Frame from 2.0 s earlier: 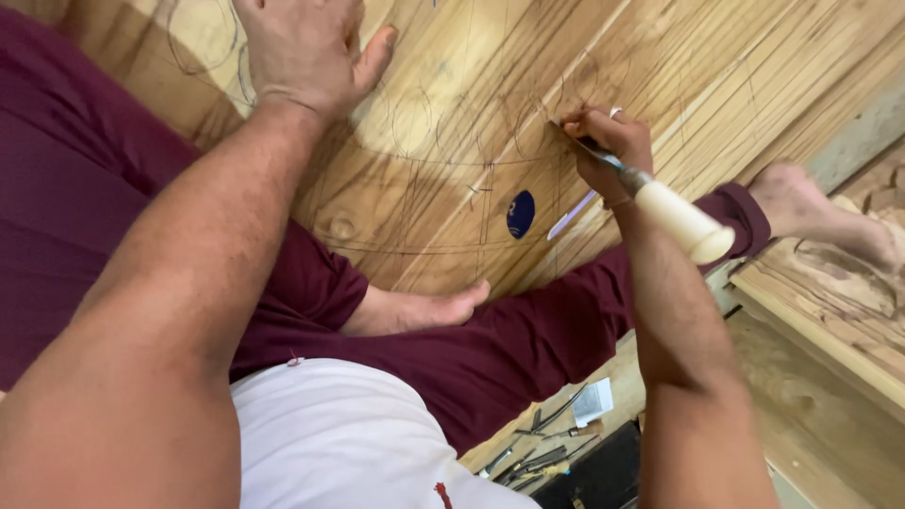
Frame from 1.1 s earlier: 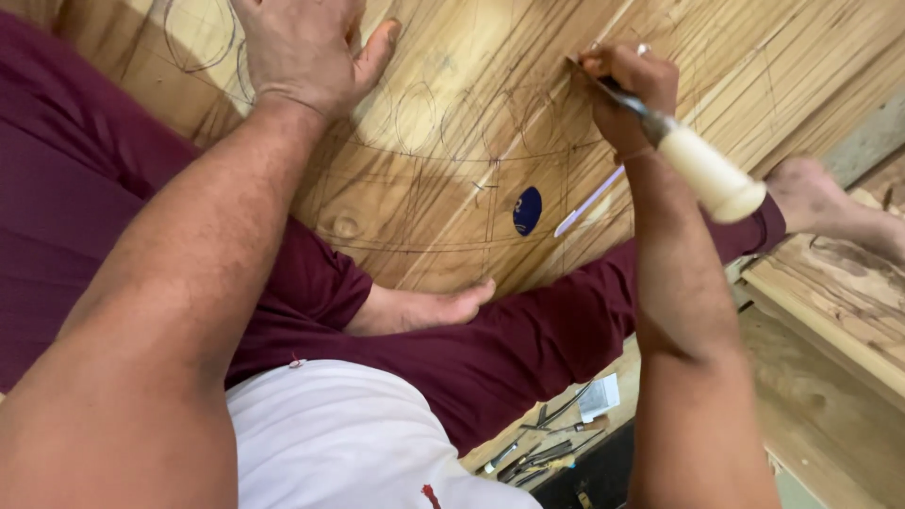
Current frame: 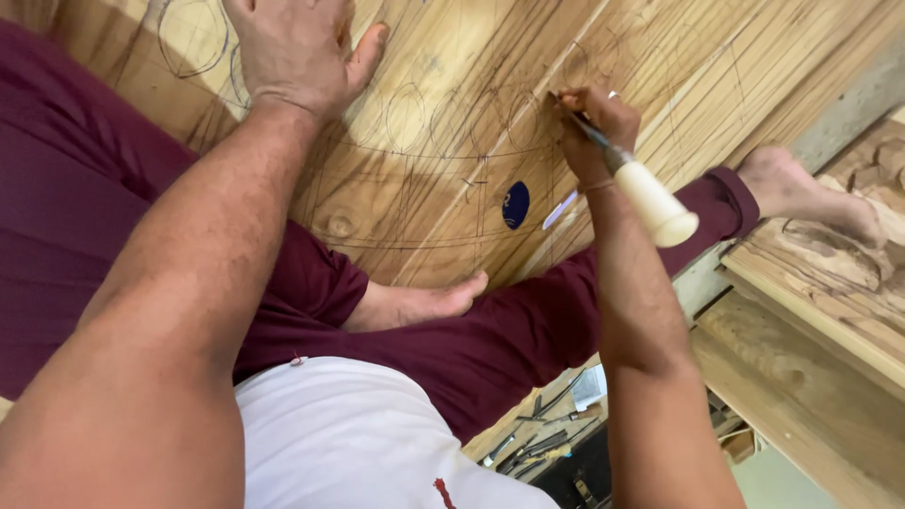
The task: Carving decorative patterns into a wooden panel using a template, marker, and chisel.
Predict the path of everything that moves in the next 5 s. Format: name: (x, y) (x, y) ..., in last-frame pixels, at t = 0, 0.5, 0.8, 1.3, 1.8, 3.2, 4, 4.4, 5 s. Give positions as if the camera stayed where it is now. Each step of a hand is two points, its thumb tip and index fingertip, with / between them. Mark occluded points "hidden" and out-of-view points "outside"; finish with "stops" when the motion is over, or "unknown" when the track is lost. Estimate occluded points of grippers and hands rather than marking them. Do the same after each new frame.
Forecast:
chisel with cream-white handle: (626, 170) (625, 179) (685, 113) (679, 101) (676, 107) (689, 142) (710, 133) (689, 120) (687, 148)
left hand: (369, 31)/(328, 17) (372, 32)/(326, 29) (378, 39)/(337, 44) (379, 31)/(333, 37) (377, 35)/(340, 37) (370, 33)/(324, 24) (368, 38)/(337, 13) (373, 37)/(332, 32) (373, 33)/(342, 8)
right hand: (564, 92)/(570, 103) (555, 105)/(563, 115) (601, 46)/(612, 59) (596, 49)/(604, 60) (599, 40)/(604, 60) (594, 92)/(603, 96) (607, 76)/(612, 83) (609, 56)/(616, 61) (607, 77)/(622, 91)

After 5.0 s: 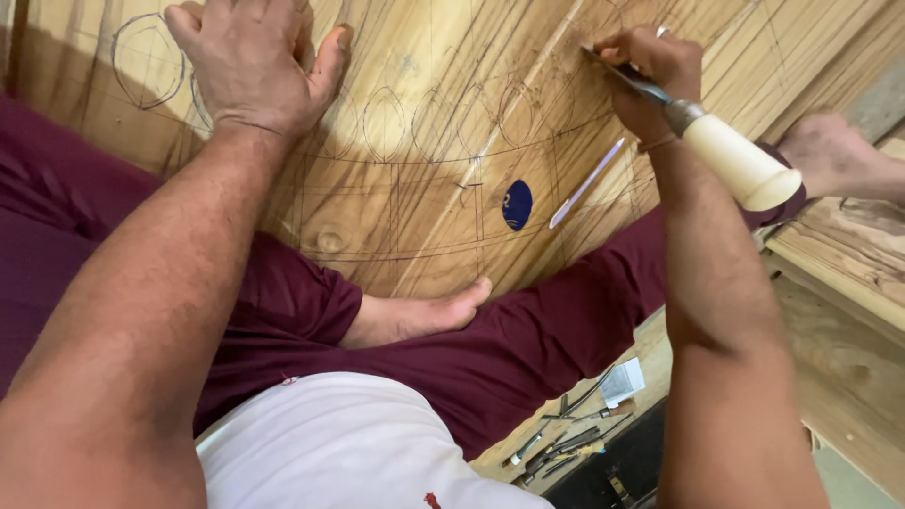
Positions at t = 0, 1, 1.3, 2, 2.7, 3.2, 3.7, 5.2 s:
chisel with cream-white handle: (693, 124) (743, 71) (727, 62) (735, 70) (731, 111) (755, 66) hidden (720, 132)
left hand: (328, 37)/(294, 15) (331, 41)/(289, 44) (334, 44)/(297, 39) (330, 46)/(293, 53) (331, 42)/(293, 56) (331, 49)/(292, 62) (331, 50)/(292, 67) (321, 51)/(285, 65)
right hand: (598, 52)/(615, 66) (623, 18)/(626, 33) (633, 10)/(630, 6) (635, 35)/(625, 35) (631, 58)/(628, 63) (651, 18)/(647, 10) unknown

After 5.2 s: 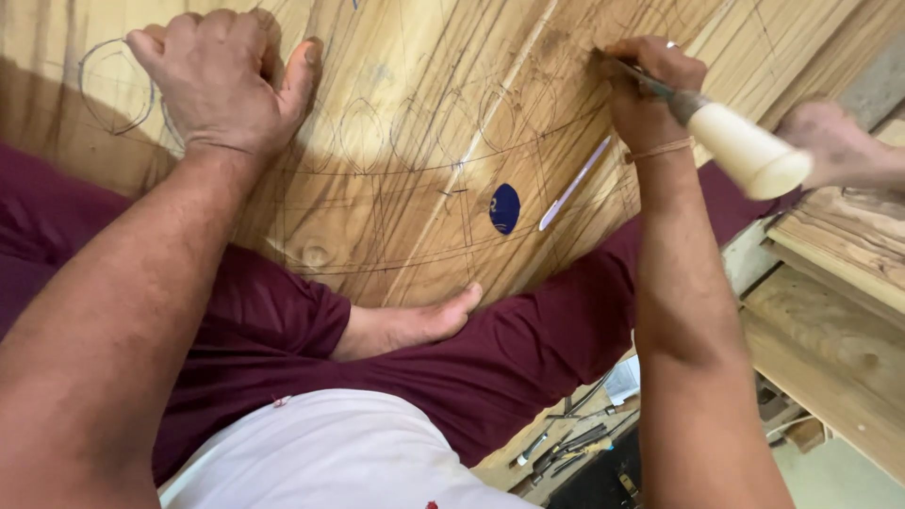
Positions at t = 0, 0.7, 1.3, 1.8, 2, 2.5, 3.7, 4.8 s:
chisel with cream-white handle: (699, 116) (683, 125) (766, 62) (747, 57) (758, 25) (743, 48) (802, 51) (772, 52)
left hand: (293, 63)/(260, 80) (294, 62)/(260, 77) (295, 67)/(262, 80) (287, 66)/(258, 79) (291, 63)/(257, 83) (286, 65)/(253, 84) (278, 73)/(244, 97) (276, 70)/(246, 98)
right hand: (608, 50)/(612, 51) (596, 54)/(599, 59) (639, 13)/(638, 11) (642, 14)/(643, 17) (670, 9)/(665, 14) (646, 13)/(637, 10) (677, 13)/(685, 25) (667, 23)/(664, 21)

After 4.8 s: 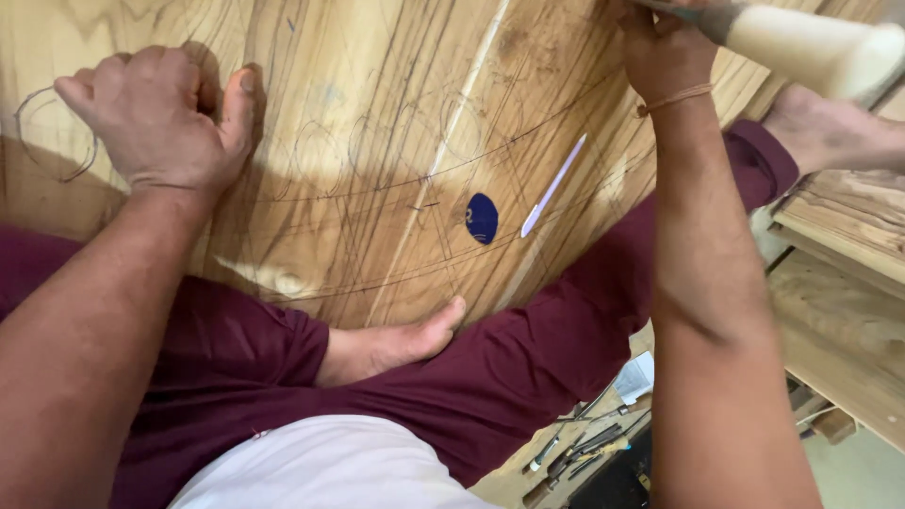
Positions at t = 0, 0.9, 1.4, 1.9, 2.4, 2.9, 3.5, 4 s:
chisel with cream-white handle: (738, 27) (691, 71) (714, 40) (618, 67) (555, 304) (496, 467) outside (465, 449)
left hand: (225, 95)/(199, 127) (230, 86)/(201, 105) (233, 92)/(205, 102) (244, 86)/(207, 103) (253, 111)/(196, 102) (371, 379)/(379, 374) (372, 404)/(373, 380) (378, 362)/(370, 344)
right hand: (626, 5)/(620, 3) (595, 25)/(602, 22) (598, 13)/(597, 9) (526, 41)/(524, 43) (440, 271)/(448, 258) (376, 428)/(385, 429) (373, 456)/(395, 460) (392, 390)/(413, 384)

